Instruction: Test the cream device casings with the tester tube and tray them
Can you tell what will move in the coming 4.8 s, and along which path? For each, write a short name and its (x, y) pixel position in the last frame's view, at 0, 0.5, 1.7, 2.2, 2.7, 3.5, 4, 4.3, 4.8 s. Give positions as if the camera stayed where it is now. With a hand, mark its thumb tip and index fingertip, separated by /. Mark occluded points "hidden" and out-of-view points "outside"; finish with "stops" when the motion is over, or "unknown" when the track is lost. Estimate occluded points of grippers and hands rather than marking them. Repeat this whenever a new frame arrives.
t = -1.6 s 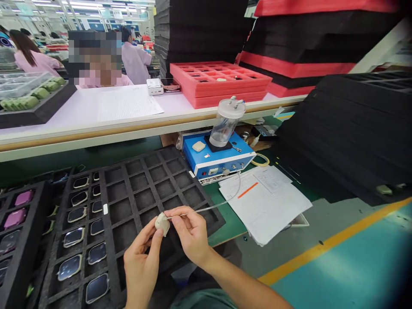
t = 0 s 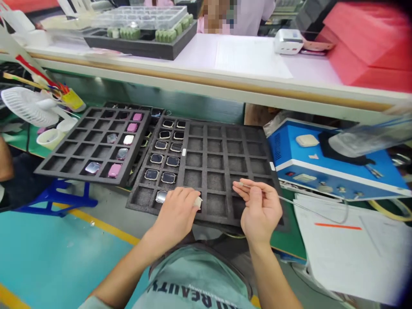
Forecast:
cream device casing: (196, 202) (188, 194) stops
cream device casing: (151, 174) hidden (231, 182) (232, 182) (232, 182) (232, 183) (232, 180) stops
thin clear tester tube: (309, 210) (309, 210) (314, 205) (316, 205) (318, 205) (320, 206) (324, 203) (327, 204) (328, 204)
left hand: (195, 207)/(202, 201) (152, 174)/(153, 171) (233, 190)/(233, 178) (233, 191)/(234, 178) (232, 190)/(234, 177) (234, 191)/(234, 178) (234, 187)/(231, 175) stops
right hand: (255, 186)/(252, 186) (245, 185)/(246, 185) (251, 187)/(247, 185) (249, 188)/(250, 184) (251, 188)/(250, 184) (253, 187)/(251, 184) (253, 183)/(251, 180) stops

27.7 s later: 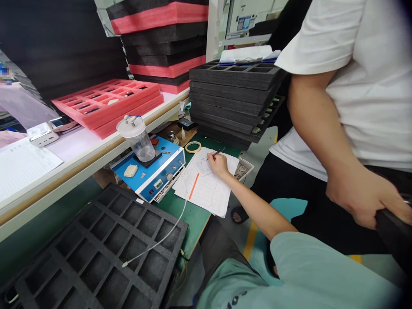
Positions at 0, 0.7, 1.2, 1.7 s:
black pen: (212, 155) (217, 145) (204, 153) (205, 162)
right hand: (207, 153)/(206, 159) (208, 149)/(208, 155) (202, 159)/(205, 156) (207, 184)/(204, 178)

